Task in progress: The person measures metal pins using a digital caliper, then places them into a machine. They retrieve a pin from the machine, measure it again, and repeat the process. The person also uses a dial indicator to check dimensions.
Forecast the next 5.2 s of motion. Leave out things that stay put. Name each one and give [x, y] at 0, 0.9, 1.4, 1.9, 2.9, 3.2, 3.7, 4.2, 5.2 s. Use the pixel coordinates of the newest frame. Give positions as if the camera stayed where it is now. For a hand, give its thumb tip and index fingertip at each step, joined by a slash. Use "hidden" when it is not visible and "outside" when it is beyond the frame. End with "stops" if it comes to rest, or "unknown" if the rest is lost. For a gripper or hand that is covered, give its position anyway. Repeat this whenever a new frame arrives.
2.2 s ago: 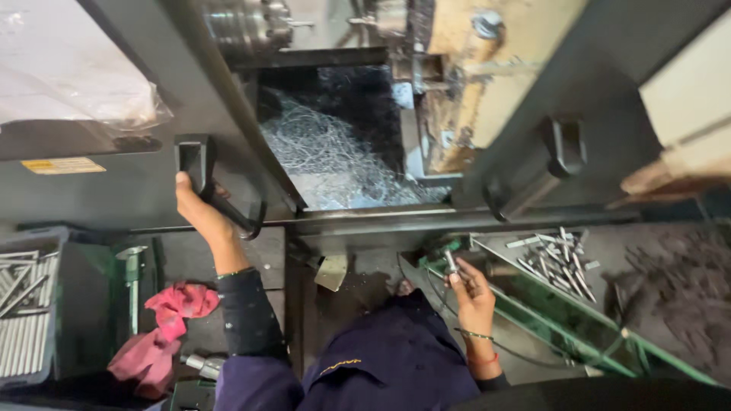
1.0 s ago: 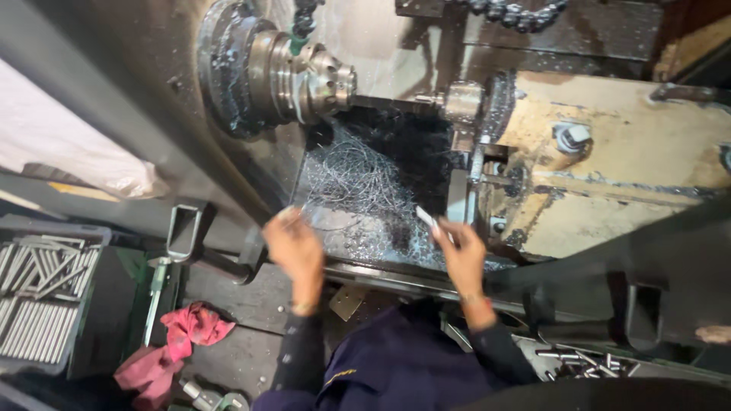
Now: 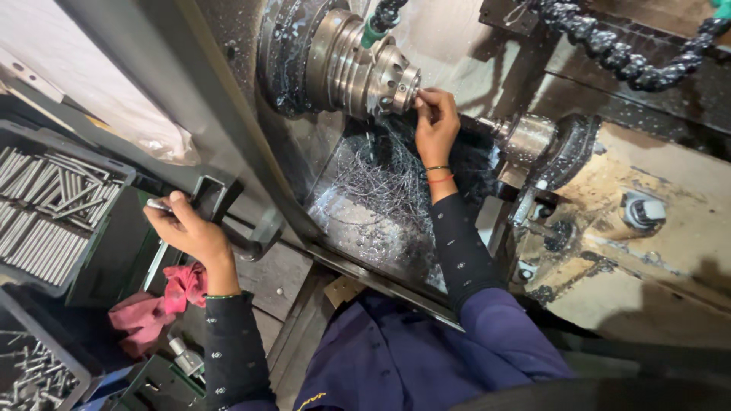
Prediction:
shiny collared metal pin: [159, 205] [183, 189] [279, 213] [461, 296] [349, 324] [376, 376] [447, 388] [439, 404] outside
grey sliding lathe door with paper sheet: [166, 143] [180, 132] [305, 141] [498, 228] [506, 252] stops
plain grey sliding lathe door: [674, 365] [674, 365] [695, 400] [678, 321] outside stops
left hand: [173, 196]/[176, 203] [204, 183]/[198, 181] [301, 210]/[294, 202] [487, 300]/[468, 289] [351, 295]/[357, 305] [373, 344]/[381, 353] [444, 361]/[453, 380] [441, 377]/[447, 393] [438, 395]/[448, 394]
right hand: [420, 99]/[421, 96] [423, 135]/[425, 112] outside outside outside outside outside outside outside

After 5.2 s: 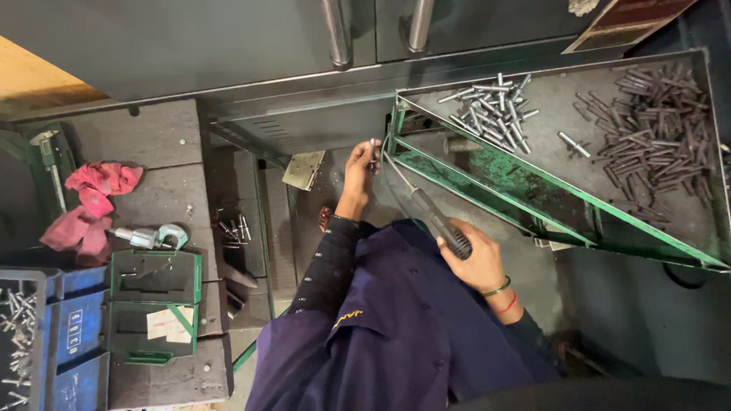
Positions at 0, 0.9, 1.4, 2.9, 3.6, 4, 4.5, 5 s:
shiny collared metal pin: [375, 155] [331, 199] [260, 241] [171, 257] [180, 254] stops
dark-handled deburring tool: [435, 217] [611, 117] hidden hidden hidden hidden hidden hidden
green digital micrometer: [151, 237] [151, 237] [151, 237] [145, 232] [130, 244] stops
left hand: [368, 142]/[378, 138] [343, 204]/[337, 187] [271, 242]/[260, 242] [177, 261]/[159, 254] [187, 264]/[168, 251] stops
right hand: [440, 242]/[450, 222] [581, 103]/[619, 106] [450, 88]/[480, 75] [117, 218]/[127, 215] [103, 229]/[110, 227] stops

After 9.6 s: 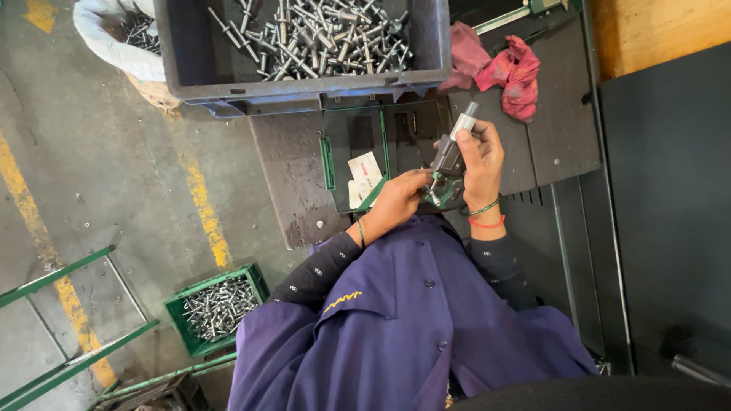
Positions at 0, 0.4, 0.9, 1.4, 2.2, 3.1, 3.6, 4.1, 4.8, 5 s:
green digital micrometer: [449, 154] [449, 154] [455, 157] [453, 158] [466, 158] [450, 144] hidden hidden hidden hidden
left hand: [419, 193]/[431, 180] [417, 192]/[431, 179] [415, 190]/[435, 175] [413, 190]/[434, 175] [408, 184]/[430, 170] [315, 33]/[302, 2] outside outside outside outside
right hand: [463, 132]/[461, 128] [464, 131]/[460, 127] [476, 133]/[461, 130] [471, 136]/[462, 129] [493, 134]/[470, 131] [443, 248]/[449, 238] outside outside outside outside

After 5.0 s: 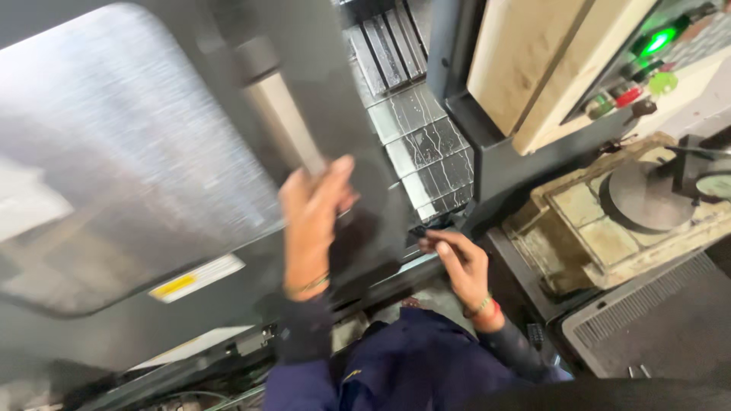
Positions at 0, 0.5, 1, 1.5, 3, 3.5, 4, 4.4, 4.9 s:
dark unmachined metal pin: [421, 233] [322, 109] [288, 78] [291, 71] hidden hidden hidden hidden hidden
partly machined metal pin: hidden [264, 72] [270, 74] [296, 73] [327, 125] [410, 171] [518, 231] hidden hidden
sliding machine door with wet window: [160, 183] [66, 244] [16, 309] [29, 306] [89, 279] [180, 238] [231, 170] [255, 114] [236, 115]
left hand: [342, 166]/[340, 183] [123, 279]/[122, 291] [18, 343]/[7, 355] [20, 342]/[17, 354] [48, 353]/[46, 362] [142, 254]/[141, 275] [409, 156]/[378, 180] [478, 132]/[453, 143] [490, 133]/[457, 127]
right hand: [438, 244]/[430, 233] [316, 108]/[313, 108] [273, 71]/[269, 65] [287, 75]/[283, 59] [328, 133]/[322, 111] [585, 144]/[610, 118] [519, 228]/[526, 212] [461, 256]/[458, 242] [424, 281]/[411, 263]

